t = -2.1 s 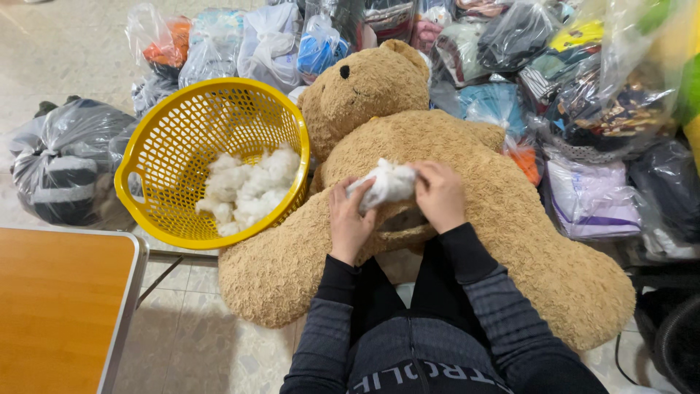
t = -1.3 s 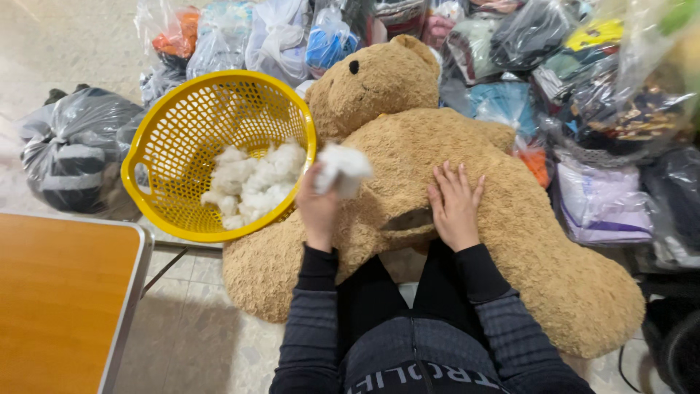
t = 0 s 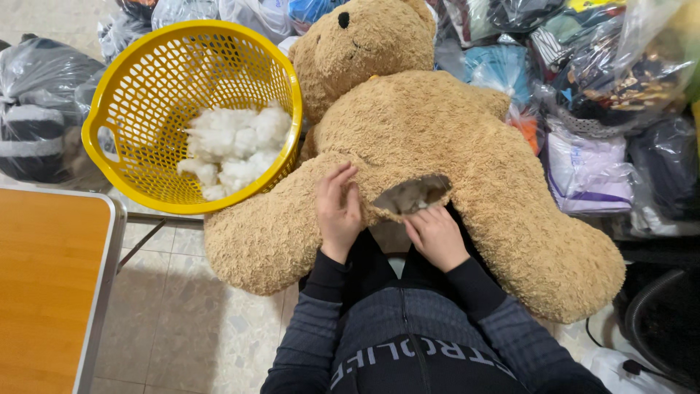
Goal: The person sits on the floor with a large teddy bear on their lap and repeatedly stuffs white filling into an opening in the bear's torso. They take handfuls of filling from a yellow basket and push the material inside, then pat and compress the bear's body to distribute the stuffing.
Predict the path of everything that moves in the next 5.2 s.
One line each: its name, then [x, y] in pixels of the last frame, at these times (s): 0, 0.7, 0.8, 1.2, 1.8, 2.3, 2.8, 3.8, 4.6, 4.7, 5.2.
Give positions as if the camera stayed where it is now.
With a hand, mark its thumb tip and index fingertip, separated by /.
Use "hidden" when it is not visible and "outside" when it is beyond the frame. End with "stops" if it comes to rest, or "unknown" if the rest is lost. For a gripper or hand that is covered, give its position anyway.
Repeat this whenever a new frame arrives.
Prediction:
clump of white stuffing: hidden hidden hidden [407, 200] [400, 206] [418, 201] [413, 205] [280, 148] hidden hidden hidden
left hand: [355, 183]/[355, 167] [376, 194]/[381, 181] [375, 195]/[380, 181] [371, 193]/[376, 177] [376, 196]/[381, 179] [394, 222]/[405, 191] [405, 213]/[410, 190] [276, 156]/[249, 142] [384, 193]/[383, 176] [412, 207]/[408, 176] [405, 200]/[410, 190]
right hand: [406, 225]/[408, 217] [392, 199]/[394, 196] [398, 195]/[396, 190] [402, 209]/[410, 193] [399, 211]/[401, 200] [411, 219]/[416, 208] [399, 223]/[407, 204] [434, 179]/[431, 176] [434, 188]/[435, 182] [428, 195]/[429, 188] [453, 210]/[439, 173]

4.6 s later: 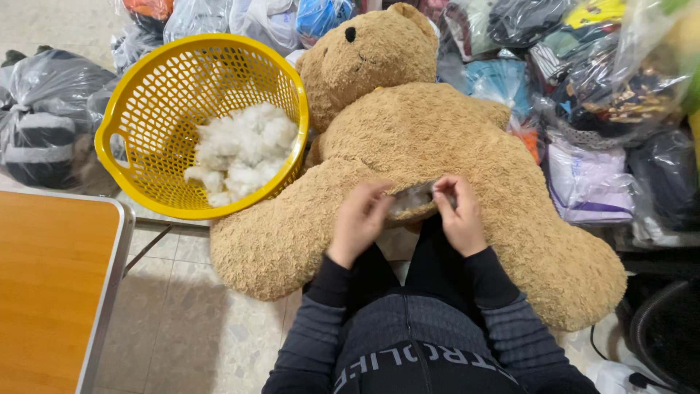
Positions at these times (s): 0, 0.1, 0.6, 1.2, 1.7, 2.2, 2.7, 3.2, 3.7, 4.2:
clump of white stuffing: hidden hidden hidden hidden hidden hidden [412, 206] [408, 196] [243, 145] hidden
left hand: [389, 199]/[389, 182] [416, 212]/[413, 182] [410, 206]/[415, 196] [338, 182]/[343, 175] [296, 167]/[273, 151] [366, 185]/[362, 167] [389, 204]/[391, 185] [405, 200]/[403, 178] [246, 157]/[205, 165] [374, 189]/[355, 159]
right hand: [438, 194]/[439, 189] [432, 200]/[434, 194] [457, 215]/[443, 180] [457, 180]/[454, 168] [419, 212]/[423, 207] [406, 213]/[408, 215] [412, 216]/[416, 204] [407, 224]/[412, 189] [438, 205]/[436, 197] [423, 187]/[426, 190]

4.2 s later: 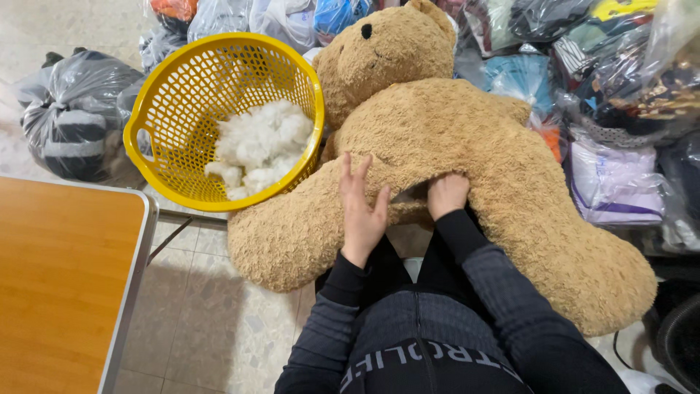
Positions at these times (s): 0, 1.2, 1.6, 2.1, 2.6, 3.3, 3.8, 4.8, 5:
large tan teddy bear: [435, 154] [435, 154] [435, 154] [435, 154] [435, 154] [425, 160] [428, 162] [416, 174] [415, 169]
clump of white stuffing: hidden [435, 228] [428, 221] [292, 174] hidden hidden hidden hidden hidden
left hand: [386, 186]/[367, 157] [427, 227]/[439, 210] [436, 226]/[423, 198] [294, 159]/[277, 149] [315, 177]/[302, 162] [402, 189]/[403, 165] [362, 160]/[369, 142] [373, 156]/[376, 146] [369, 162]/[371, 146]
right hand: [438, 185]/[440, 188] [437, 240]/[435, 227] [436, 226]/[460, 198] [447, 195]/[458, 164] [451, 187]/[461, 157] [450, 169]/[447, 155] [414, 157]/[418, 150] [423, 154]/[427, 151] [415, 155]/[419, 156]

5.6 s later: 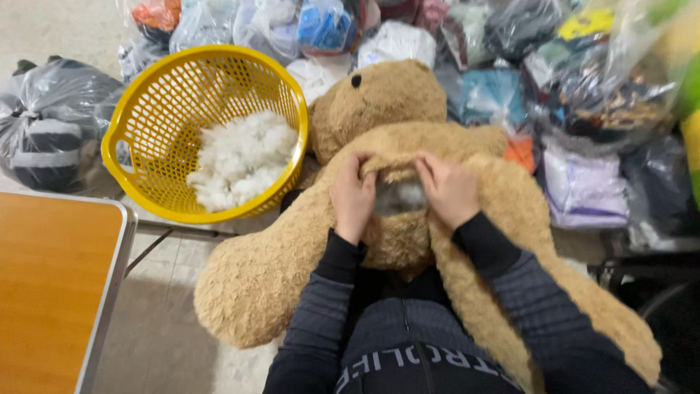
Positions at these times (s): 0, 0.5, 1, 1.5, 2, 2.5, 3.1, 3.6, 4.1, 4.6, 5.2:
large tan teddy bear: [407, 199] [399, 207] [397, 202] [394, 206] [395, 200] [394, 206] [393, 198] [391, 196] [392, 195] [396, 193] [402, 199]
left hand: [373, 171]/[367, 157] [370, 155]/[368, 154] [388, 166]/[384, 146] [383, 149]/[381, 140] [381, 166]/[385, 142] [384, 175]/[382, 181] [380, 162]/[374, 161] [381, 175]/[381, 154] [383, 154]/[386, 149] [390, 156]/[380, 141] [395, 186]/[406, 174]
right hand: [419, 163]/[418, 158] [412, 159]/[411, 162] [404, 150]/[408, 142] [403, 142]/[407, 138] [394, 138]/[397, 138] [407, 167]/[410, 172] [403, 157]/[409, 153] [404, 185]/[411, 181] [402, 193]/[407, 193] [402, 183]/[395, 157] [406, 163]/[403, 149]

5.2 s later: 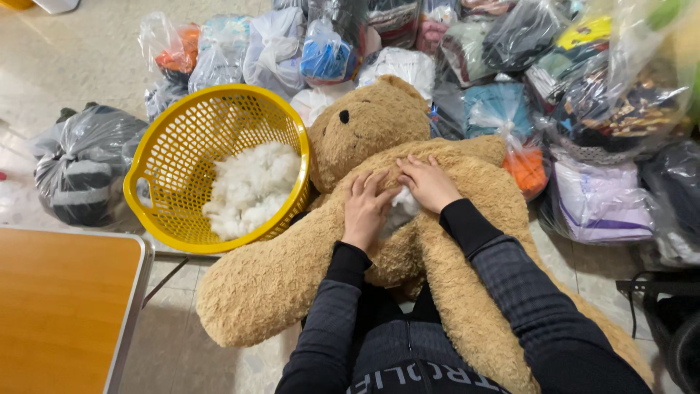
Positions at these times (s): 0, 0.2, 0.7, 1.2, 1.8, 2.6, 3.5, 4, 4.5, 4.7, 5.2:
clump of white stuffing: hidden hidden hidden hidden hidden [410, 208] [403, 206] [390, 206] [391, 200] [395, 191] [414, 187]
left hand: [389, 200]/[399, 188] [387, 202]/[393, 196] [368, 185]/[376, 178] [361, 199]/[366, 184] [354, 245]/[364, 242] [392, 217]/[395, 198] [402, 208]/[400, 201] [381, 205]/[384, 197] [372, 202]/[378, 190] [367, 196]/[370, 183] [402, 205]/[406, 195]
right hand: [400, 177]/[397, 165] [405, 175]/[402, 174] [393, 150]/[395, 153] [405, 165]/[407, 165] [409, 192]/[405, 197] [408, 181]/[404, 169] [428, 203]/[423, 189] [421, 198]/[422, 203] [420, 191]/[416, 192] [435, 175]/[423, 173] [421, 167]/[417, 165]

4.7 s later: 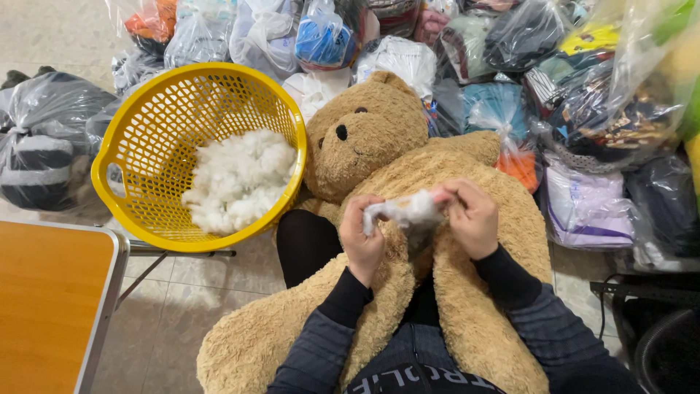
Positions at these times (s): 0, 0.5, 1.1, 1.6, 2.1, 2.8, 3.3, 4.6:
clump of white stuffing: [405, 209] [422, 202] [396, 214] [402, 202] [365, 185] hidden hidden hidden
left hand: [374, 212]/[379, 200] [407, 219]/[411, 209] [385, 207]/[386, 205] [415, 222]/[372, 167] [365, 189]/[360, 173] [290, 184]/[258, 171] [402, 214]/[395, 197] [371, 172]/[375, 167]
right hand: [449, 194]/[436, 192] [432, 183]/[427, 179] [409, 225]/[407, 202] [408, 211]/[416, 182] [398, 213]/[403, 170] [409, 209]/[401, 196] [426, 208]/[413, 196] [413, 220]/[399, 210]

